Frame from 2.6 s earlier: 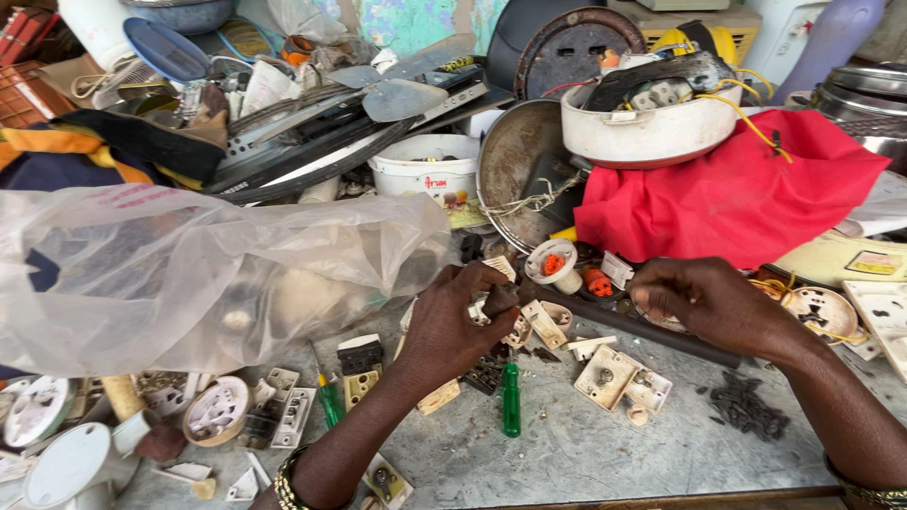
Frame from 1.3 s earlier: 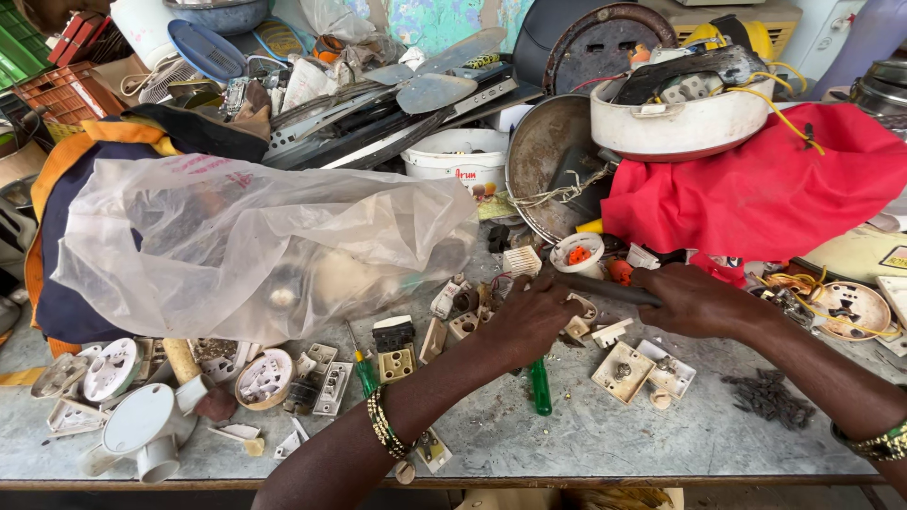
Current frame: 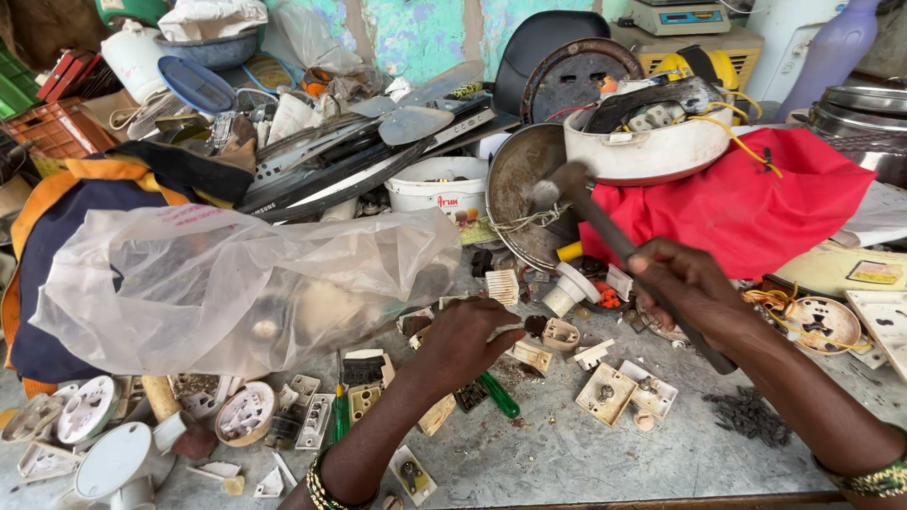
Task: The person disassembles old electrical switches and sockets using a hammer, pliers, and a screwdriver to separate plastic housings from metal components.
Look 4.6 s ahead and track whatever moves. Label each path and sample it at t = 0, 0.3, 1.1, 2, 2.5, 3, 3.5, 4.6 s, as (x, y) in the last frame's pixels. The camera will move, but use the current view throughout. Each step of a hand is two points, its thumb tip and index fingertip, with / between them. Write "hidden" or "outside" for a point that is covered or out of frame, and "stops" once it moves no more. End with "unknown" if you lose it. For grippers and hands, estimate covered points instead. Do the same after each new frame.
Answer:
claw hammer: (631, 255) (683, 232) (653, 306) (661, 288) (634, 294) (572, 306) (552, 299) (641, 298)
white switch block with metal pins: hidden hidden hidden (509, 304) (507, 329) (493, 292) (479, 278) (440, 313)
left hand: (523, 340)/(518, 330) (497, 304)/(491, 294) (471, 269)/(472, 256) (496, 312)/(520, 270) (489, 326)/(519, 283) (478, 302)/(502, 263) (466, 261)/(481, 257) (560, 341)/(568, 311)
right hand: (633, 262)/(631, 274) (699, 272)/(694, 259) (710, 346)/(708, 320) (706, 322)/(693, 321) (675, 325)/(671, 323) (593, 324)/(597, 327) (565, 322)/(569, 309) (675, 335)/(671, 319)

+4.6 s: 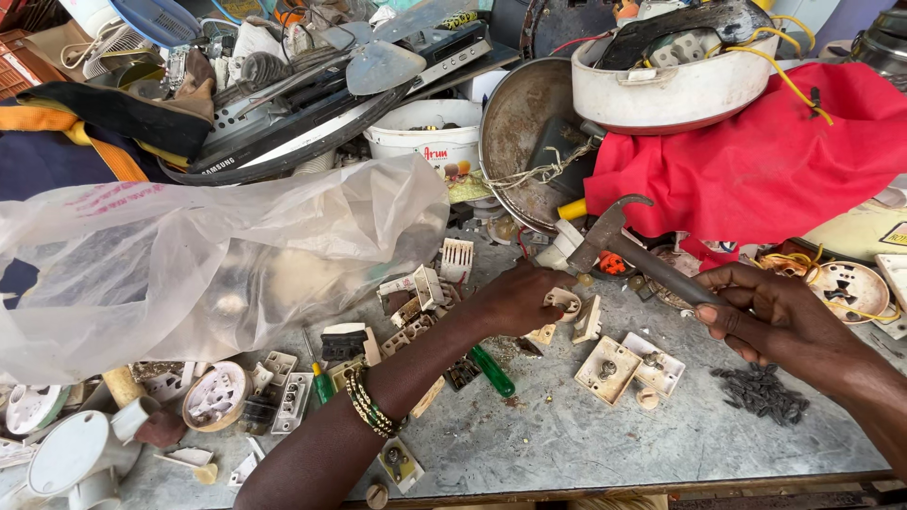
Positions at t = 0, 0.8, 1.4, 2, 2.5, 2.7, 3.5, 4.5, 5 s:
claw hammer: (658, 269) (640, 296) (626, 321) (631, 321) (635, 328) (642, 321) (720, 302) (712, 303) (687, 296)
oval beige switch housing: (563, 303) (542, 312) (546, 318) (541, 323) (544, 322) (554, 322) (644, 393) (630, 427) (537, 330)
left hand: (561, 315)/(570, 280) (533, 342)/(518, 318) (511, 321)/(500, 269) (521, 345)/(526, 306) (533, 351)/(524, 309) (535, 348)/(534, 304) (614, 422)/(610, 368) (601, 457)/(589, 392) (535, 350)/(511, 328)
right hand: (695, 313)/(690, 291) (681, 354)/(672, 310) (661, 370)/(647, 318) (666, 379)/(654, 322) (677, 396)/(668, 335) (692, 393)/(685, 329) (758, 381)/(762, 315) (745, 371)/(748, 309) (735, 374)/(732, 315)

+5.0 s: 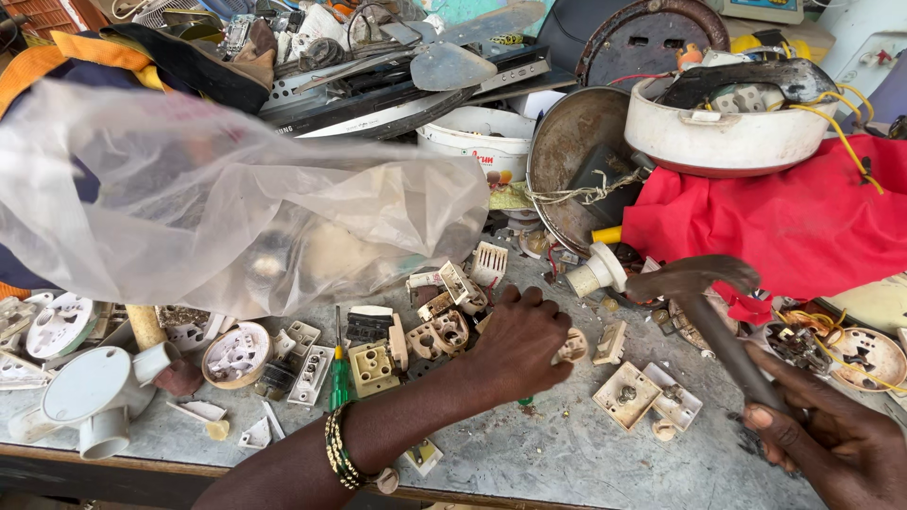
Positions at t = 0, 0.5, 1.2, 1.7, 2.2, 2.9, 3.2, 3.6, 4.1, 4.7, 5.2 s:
claw hammer: (716, 336) (651, 377) (656, 353) (726, 326) (651, 355) (642, 354) (736, 298) (639, 355) (668, 336) (653, 302) (684, 320)
oval beige switch housing: (570, 346) (561, 350) (566, 349) (551, 330) (560, 334) (559, 332) (561, 338) (553, 340) (552, 335) (560, 335) (564, 333)
left hand: (565, 365)/(544, 339) (555, 375)/(532, 348) (556, 379)/(531, 351) (544, 358)/(527, 332) (553, 357)/(536, 327) (560, 357)/(531, 338) (558, 361)/(528, 340) (560, 360)/(536, 335) (557, 358)/(531, 331) (562, 359)/(546, 326) (564, 358)/(548, 329)
right hand: (756, 418)/(758, 360) (693, 439)/(682, 383) (701, 412)/(696, 357) (769, 408)/(764, 348) (689, 422)/(685, 370) (675, 404)/(659, 354) (711, 411)/(701, 364) (674, 400)/(661, 348) (681, 384)/(678, 326) (677, 326)/(663, 298) outside

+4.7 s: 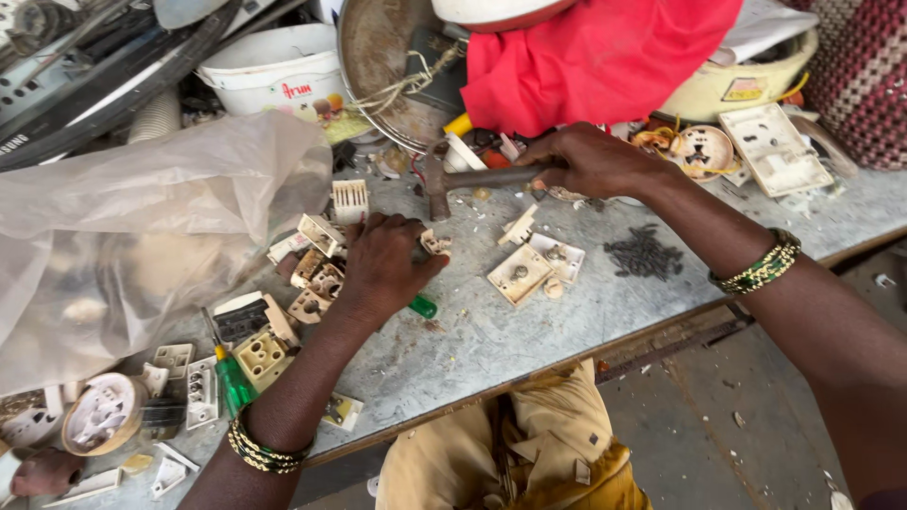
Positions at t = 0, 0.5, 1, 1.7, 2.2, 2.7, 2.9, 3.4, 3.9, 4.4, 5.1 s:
claw hammer: (507, 174) (532, 183) (532, 183) (532, 183) (532, 183) (532, 183) (532, 183) (532, 183) (532, 183) (517, 177) outside
oval beige switch housing: (435, 242) (440, 238) (430, 236) (421, 249) (418, 234) (415, 237) (414, 238) stops
small beige plastic fragment: hidden hidden hidden hidden (507, 240) (458, 234) (399, 198) hidden hidden hidden hidden
small beige plastic fragment: hidden hidden hidden hidden hidden hidden hidden (452, 235) (467, 237) (486, 268) (486, 268)
left hand: (444, 265)/(419, 240) (446, 263)/(424, 241) (439, 261)/(419, 231) (429, 272)/(407, 253) (418, 256)/(414, 224) (447, 243)/(450, 248) (397, 215)/(402, 212) (363, 209)/(361, 212) (360, 215)/(361, 206) (367, 212)/(360, 212) (423, 264)/(399, 242)
right hand: (533, 190)/(516, 167) (635, 485)/(615, 484) (580, 490)/(578, 459) (607, 410)/(600, 395) (517, 230)/(502, 215) (469, 224)/(453, 204) (457, 221)/(451, 210) (450, 244)/(448, 241) (465, 227)/(459, 244) (496, 164)/(483, 152) (592, 33)/(595, 22)

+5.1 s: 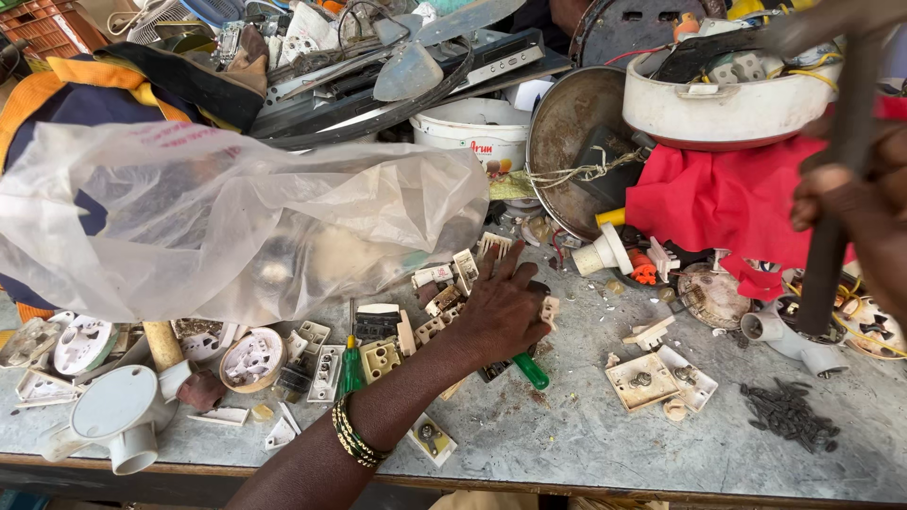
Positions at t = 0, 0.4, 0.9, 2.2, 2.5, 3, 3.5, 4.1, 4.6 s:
claw hammer: (846, 149) (876, 217) outside (808, 254) (745, 278) (664, 326) (748, 247) (653, 321) (812, 239)
oval beige switch housing: (547, 310) (575, 326) (575, 326) (557, 322) (576, 313) (578, 310) (577, 312) (573, 311) (570, 310)
white round lamp holder: (602, 252) (616, 250) (551, 207) (511, 216) stops
left hand: (547, 332)/(529, 304) (579, 305)/(611, 243) (558, 226)/(540, 198) (551, 334)/(531, 317) (577, 341)/(545, 318) (560, 326)/(540, 319) (574, 338)/(544, 319) (569, 324)/(544, 319) (590, 261)/(593, 255)
right hand: (799, 179)/(801, 168) (850, 249)/(863, 216) outside (817, 300)/(798, 264) (729, 304)/(724, 273) (654, 344)/(639, 290) (756, 285)/(753, 220) (649, 341)/(644, 301) (839, 295)/(833, 245)

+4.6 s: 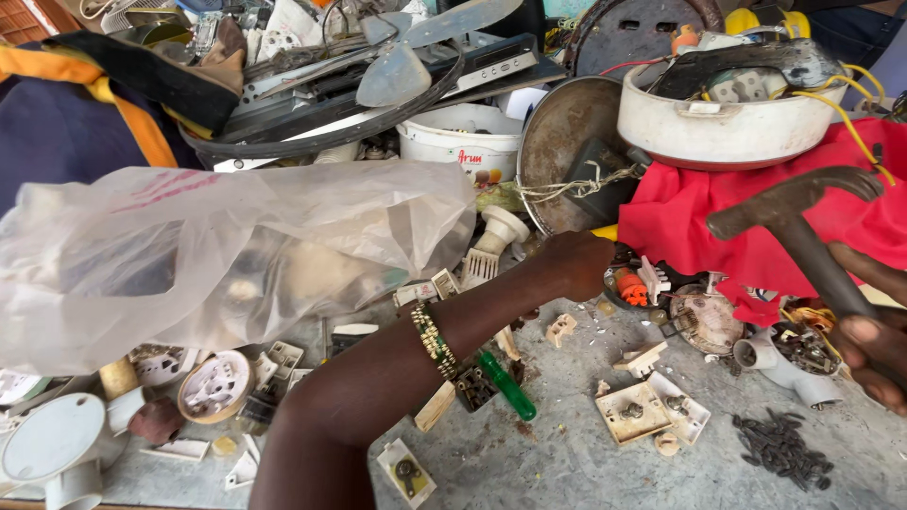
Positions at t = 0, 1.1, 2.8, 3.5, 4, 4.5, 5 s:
claw hammer: (822, 269) (864, 349) hidden (843, 382) (829, 380) (838, 387) (795, 369)
small white plastic shard: hidden hidden (622, 319) (795, 432) (784, 415) (556, 314) hidden
left hand: (588, 279)/(591, 273) (617, 265)/(629, 263) (596, 334)/(605, 321) (747, 478)/(779, 442) (726, 386)/(740, 407) (543, 324)/(545, 314) (484, 322)/(500, 303)
right hand: (847, 329)/(842, 275) (875, 396)/(888, 352) unknown

